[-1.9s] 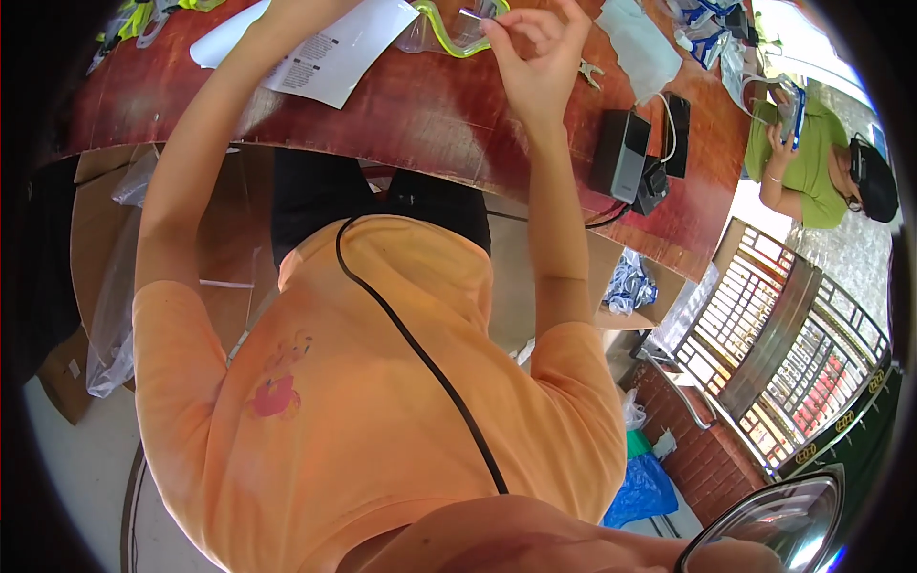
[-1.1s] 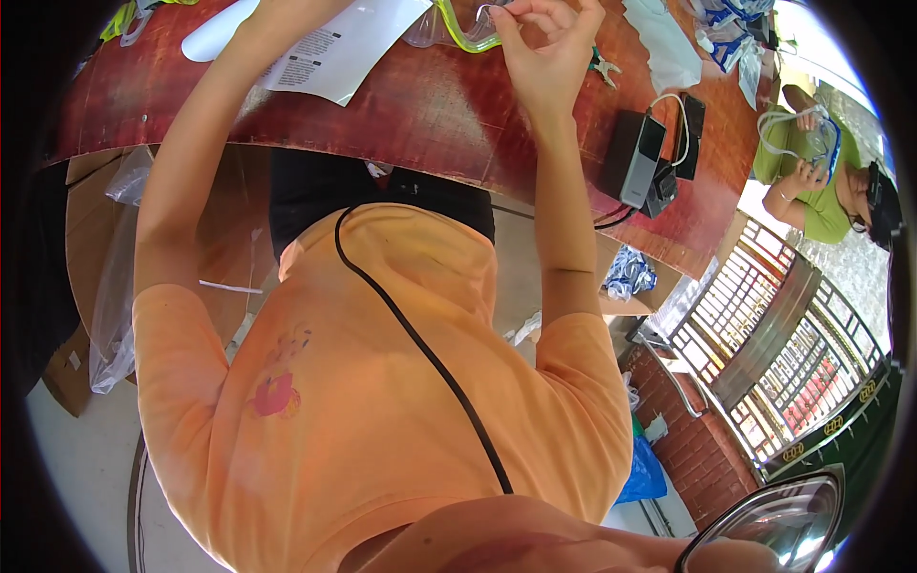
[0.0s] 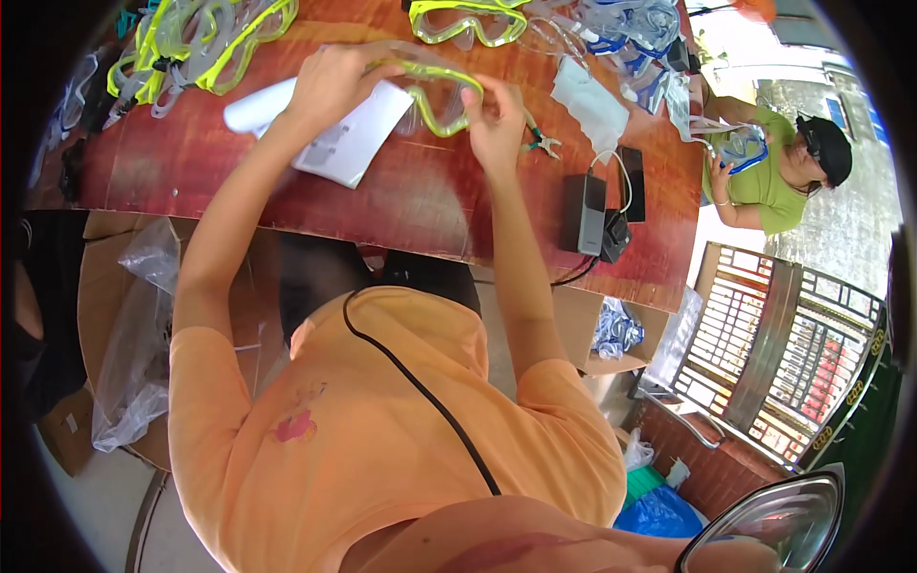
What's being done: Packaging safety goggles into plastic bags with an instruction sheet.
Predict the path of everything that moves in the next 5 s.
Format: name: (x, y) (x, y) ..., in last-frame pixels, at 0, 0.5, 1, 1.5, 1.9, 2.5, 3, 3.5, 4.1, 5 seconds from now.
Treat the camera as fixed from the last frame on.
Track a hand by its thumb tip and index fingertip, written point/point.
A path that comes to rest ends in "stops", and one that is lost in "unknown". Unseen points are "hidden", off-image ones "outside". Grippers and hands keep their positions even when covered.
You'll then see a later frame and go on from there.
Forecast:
white printed label sheet: (341, 132) (353, 167) (357, 176) (201, 171) (212, 233) (254, 259) (258, 244) (261, 244) (270, 278) (273, 280)
yellow-framed goggles: (434, 95) (433, 52) (387, 83) stops
yellow-framed goggles: (251, 43) (251, 43) (251, 43) (208, 63) (254, 133) (275, 132) stops
left hand: (399, 64)/(397, 51) (401, 78)/(393, 61) (357, 96)/(349, 82) (179, 127)/(167, 135) (188, 173)/(188, 178) (228, 193)/(228, 197) (243, 192)/(251, 198) (255, 184)/(260, 190) (275, 234)/(254, 218) (277, 237)/(259, 218)
right hand: (466, 87)/(478, 74) (467, 61)/(486, 44) (382, 143)/(409, 98) (234, 31)/(230, 12) (261, 112)/(265, 95) (265, 248)/(267, 222) (281, 243)/(274, 228) (288, 250)/(285, 251) (295, 125)/(319, 78) (288, 124)/(306, 86)

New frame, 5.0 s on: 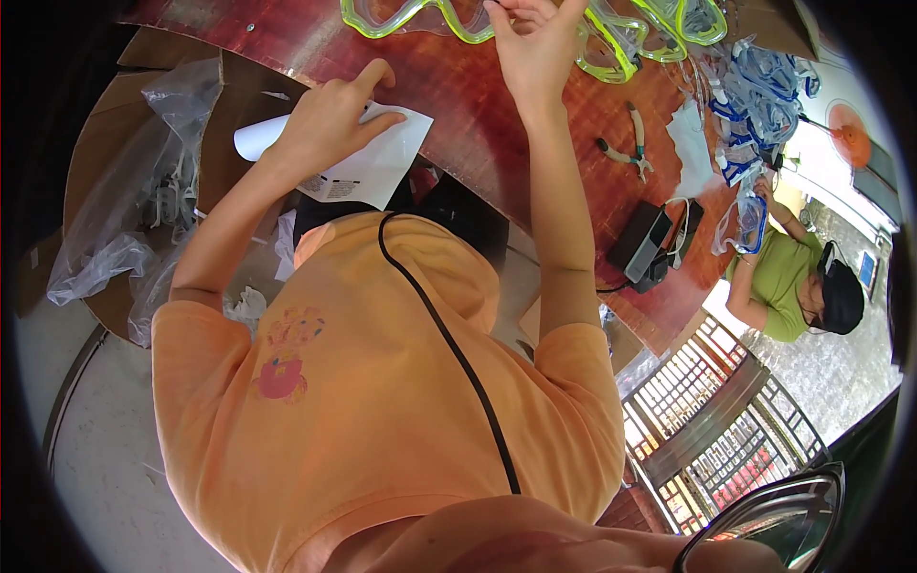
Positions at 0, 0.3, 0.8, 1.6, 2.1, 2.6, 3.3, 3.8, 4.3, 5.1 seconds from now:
white printed label sheet: (365, 160) (361, 156) (373, 106) (443, 148) (423, 141) (261, 10) outside hidden hidden hidden
left hand: (398, 114)/(383, 82) (397, 111)/(381, 78) (390, 39)/(378, 48) (476, 102)/(497, 74) (461, 98)/(477, 86) outside outside unknown
right hand: (485, 5)/outside outside (486, 17)/outside (507, 157)/(529, 142) (491, 152)/(511, 149) outside unknown

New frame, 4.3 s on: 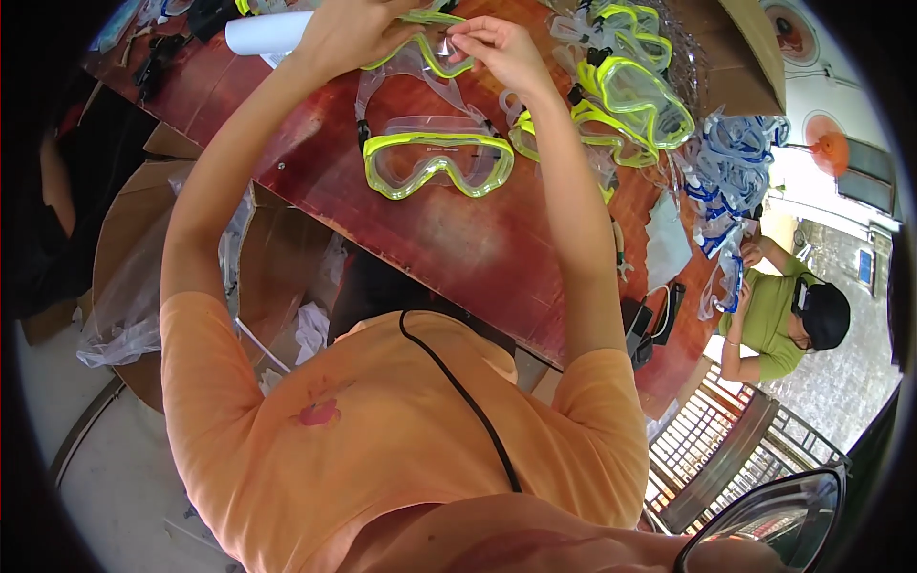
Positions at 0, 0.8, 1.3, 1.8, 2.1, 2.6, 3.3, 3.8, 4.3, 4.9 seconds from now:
white printed label sheet: (269, 34) (274, 35) (273, 40) (274, 40) (274, 40) (277, 40) (270, 45) (282, 39) (300, 106) (324, 118)
yellow-framed goggles: (426, 46) (435, 44) (432, 51) (435, 50) (442, 50) (444, 53) (437, 51) (450, 50) (426, 39) (510, 64)
left hand: (407, 27)/outside (403, 37)/(440, 12) (389, 41)/(426, 23) (385, 40)/(430, 24) (391, 37)/(436, 17) (389, 39)/(430, 18) (388, 39)/(429, 24) (398, 42)/(436, 26) (374, 40)/outside outside/(301, 9)
right hand: (456, 38)/(451, 32) (449, 28)/(448, 28) (447, 32)/(444, 32) (445, 30)/(451, 30) (451, 29)/(464, 12) (437, 37)/(456, 19) (445, 29)/(473, 7) (461, 46)/(477, 33) (498, 29)/(502, 27) (540, 121)/(558, 94)

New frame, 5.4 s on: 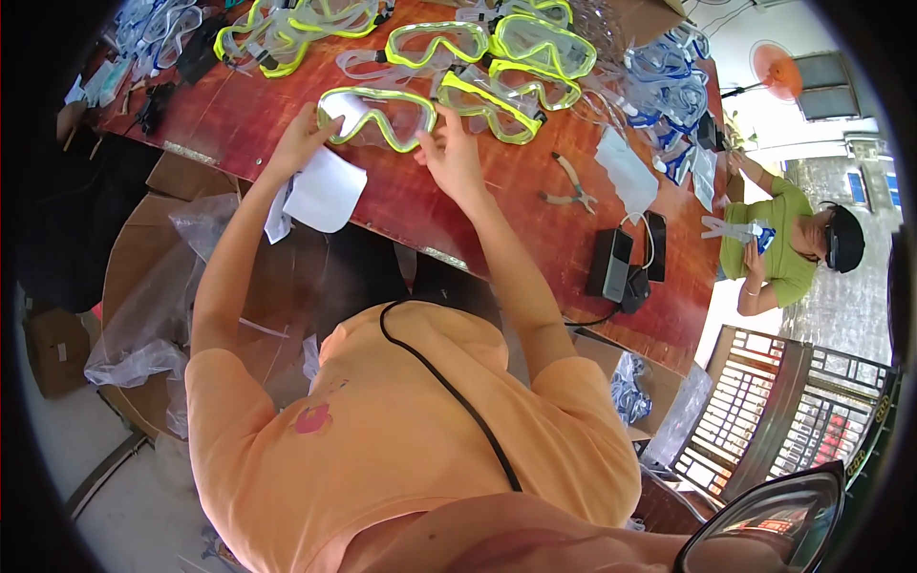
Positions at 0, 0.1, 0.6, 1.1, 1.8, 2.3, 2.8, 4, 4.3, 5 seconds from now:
white printed label sheet: (321, 189) (341, 171) (456, 44) (420, 42) (282, 69) (315, 138) (295, 155) (466, 203) (474, 197) (466, 197)
yellow-framed goggles: (375, 117) (392, 91) (493, 2) (488, 1) outside stops
yellow-framed goggles: (337, 16) (337, 16) (337, 16) (337, 16) (339, 16) (330, 44) (294, 63) (399, 128) (380, 137) (378, 137)
blue and white goggles: hidden hidden hidden hidden hidden hidden hidden (733, 126) (719, 103) (709, 105)
left hand: (344, 117)/(334, 110) (354, 92)/(342, 87) (449, 3)/(430, 7) outside (310, 14)/outside (337, 75)/(328, 79) (322, 44)/(342, 59) (465, 136)/(451, 115) (481, 129)/(464, 109) (471, 126)/(454, 108)
right hand: (421, 135)/(440, 105) (441, 104)/(456, 79) outside outside outside (375, 6)/(382, 3) (442, 52)/(462, 25) (723, 124)/(727, 131) (681, 77)/(686, 70) (667, 69)/(670, 65)

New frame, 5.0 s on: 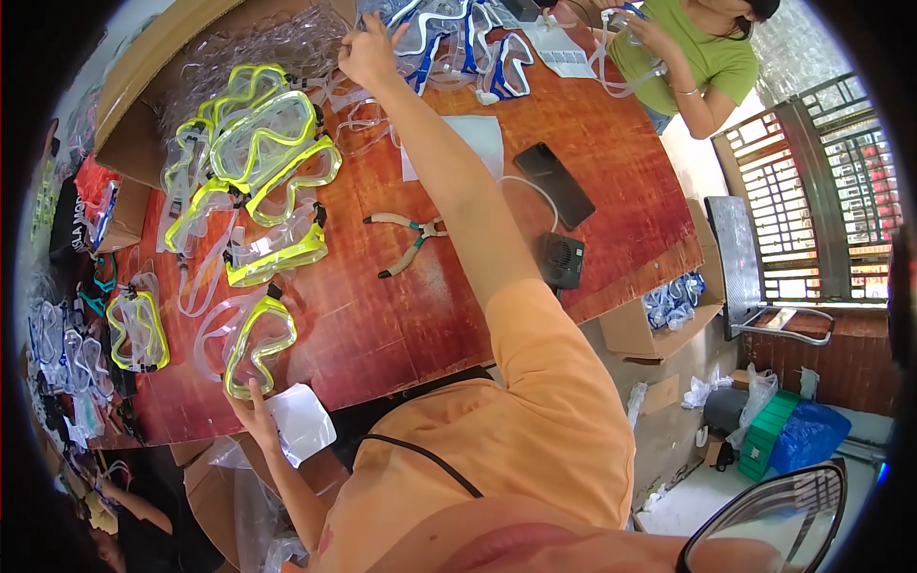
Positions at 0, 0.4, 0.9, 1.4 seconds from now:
white printed label sheet: (301, 423) (299, 427) (299, 427) (300, 447)
yellow-framed goggles: (259, 347) (255, 352) (258, 351) (253, 371)
blue and white goggles: (423, 20) (399, 17) (415, 27) (378, 51)
left hand: (248, 382)/(232, 371) (246, 383)/(229, 374) (247, 386)/(230, 376) (251, 411)/(217, 398)
right hand: (338, 54)/(338, 45) (381, 17)/outside (413, 16)/(439, 7) (290, 146)/(284, 132)

